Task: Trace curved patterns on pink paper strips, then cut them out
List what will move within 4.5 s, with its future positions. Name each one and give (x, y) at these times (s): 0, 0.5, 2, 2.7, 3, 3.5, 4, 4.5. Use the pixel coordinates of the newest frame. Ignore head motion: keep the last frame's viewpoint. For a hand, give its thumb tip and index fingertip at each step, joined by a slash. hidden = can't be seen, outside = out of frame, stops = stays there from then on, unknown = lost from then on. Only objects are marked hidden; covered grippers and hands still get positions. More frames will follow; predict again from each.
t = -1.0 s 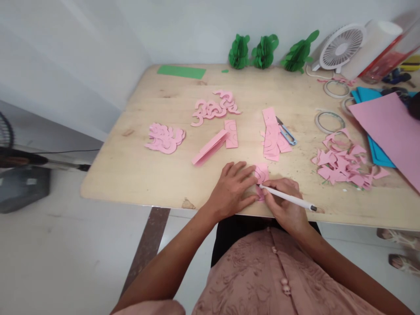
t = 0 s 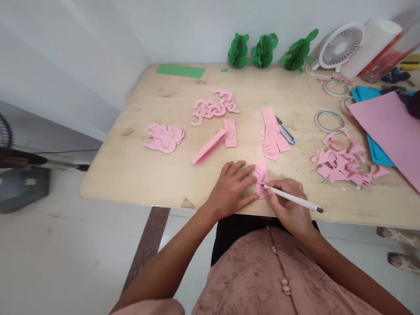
right hand: (269, 190)/(267, 190) (270, 192)/(269, 191) (272, 196)/(270, 195) (271, 197)/(269, 198) (268, 198)/(266, 198) (266, 197)/(263, 198) (271, 195)/(269, 196) (273, 195)/(270, 195)

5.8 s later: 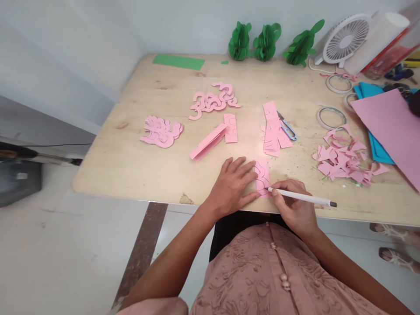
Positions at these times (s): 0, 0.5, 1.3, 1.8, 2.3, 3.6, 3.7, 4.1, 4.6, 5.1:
white pen: (303, 197) (302, 197) (302, 197) (299, 196) (295, 196) (291, 197) (298, 195) (295, 197) (293, 196) (292, 195)

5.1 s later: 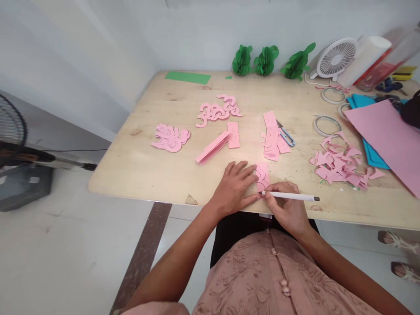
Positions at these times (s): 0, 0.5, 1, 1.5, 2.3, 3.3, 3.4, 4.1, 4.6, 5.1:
white pen: (290, 196) (290, 196) (291, 196) (293, 197) (300, 205) (282, 209) (279, 209) (277, 211) (294, 215) (280, 224)
curved pink paper template: (261, 179) (260, 179) (261, 179) (261, 179) (263, 183) (265, 187) (264, 187) (260, 184) (245, 194) (243, 194)
pink paper strip with traced curves: (264, 178) (264, 178) (263, 178) (264, 178) (264, 181) (263, 183) (262, 183) (263, 183) (267, 186) (261, 174)
left hand: (260, 195)/(258, 183) (259, 195)/(258, 183) (259, 196)/(257, 183) (260, 195)/(258, 183) (260, 197)/(258, 184) (264, 203)/(266, 188) (261, 204)/(265, 189) (255, 196)/(255, 200) (246, 201)/(245, 207) (248, 205)/(245, 209)
right hand: (267, 192)/(265, 194) (267, 192)/(265, 195) (267, 192)/(265, 195) (269, 193)/(267, 195) (276, 194)/(271, 187) (275, 198)/(268, 183) (275, 198)/(268, 183) (274, 197)/(268, 182) (282, 200)/(278, 186) (272, 207)/(263, 194)

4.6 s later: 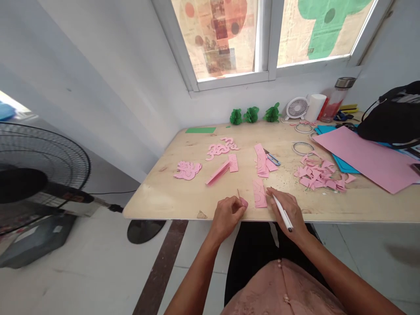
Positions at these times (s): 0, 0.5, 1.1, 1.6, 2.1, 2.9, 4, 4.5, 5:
white pen: (282, 212) (273, 223) (273, 210) (270, 203) (272, 201) (273, 202) (274, 202) (272, 197) (268, 202)
curved pink paper template: (241, 200) (240, 200) (247, 193) (259, 189) (260, 190) (261, 192) (260, 192) (255, 191) (255, 193)
pink paper strip with traced curves: (260, 194) (255, 185) (248, 170) stops
plain pink paper strip: (218, 171) (218, 171) (218, 171) (218, 171) (220, 169) (212, 161) (230, 183) (249, 186) (253, 190)
left hand: (243, 206)/(243, 211) (245, 208)/(243, 213) (250, 206)/(251, 210) (254, 200)/(255, 203) (216, 171)/(215, 170) (210, 159)/(206, 165) (225, 182)/(224, 186) (244, 185)/(242, 190) (252, 189)/(248, 192)
right hand: (271, 201)/(265, 190) (265, 210)/(256, 199) (256, 201)/(252, 192) (258, 189)/(258, 187) (259, 187)/(259, 185) (259, 188)/(259, 185) (258, 187)/(260, 185) (253, 184)/(257, 180) (256, 185)/(255, 183)

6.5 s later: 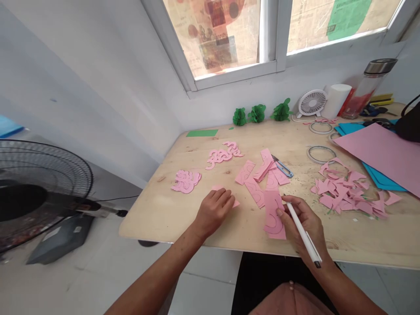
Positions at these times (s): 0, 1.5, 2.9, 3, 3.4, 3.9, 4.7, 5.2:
white pen: (303, 234) (311, 238) (319, 238) (320, 237) (319, 237) (318, 239) stops
curved pink paper template: (276, 216) (273, 224) (279, 228) stops
plain pink paper strip: (274, 214) (274, 225) (281, 231) stops
left hand: (231, 201)/(236, 203) (270, 214)/(272, 212) (278, 227)/(275, 213) (277, 225)/(276, 214) (277, 226)/(278, 222) (279, 226)/(280, 229) stops
right hand: (278, 210)/(282, 199) (272, 222)/(277, 208) (276, 217)/(283, 204) (276, 216)/(283, 203) (277, 213)/(284, 202) (277, 214)/(284, 204) (276, 219)/(284, 206) (276, 219)/(284, 206)

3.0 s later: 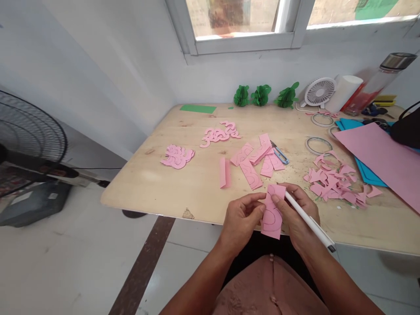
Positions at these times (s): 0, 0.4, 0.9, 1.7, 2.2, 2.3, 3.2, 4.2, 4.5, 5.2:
left hand: (271, 206)/(269, 197) (271, 208)/(271, 204) (273, 207)/(272, 211) (271, 208)/(270, 211) (270, 207)/(271, 209) (270, 207)/(272, 209) (268, 206)/(268, 211) (270, 210)/(270, 213) (270, 209)/(268, 214) (272, 212)/(269, 218)

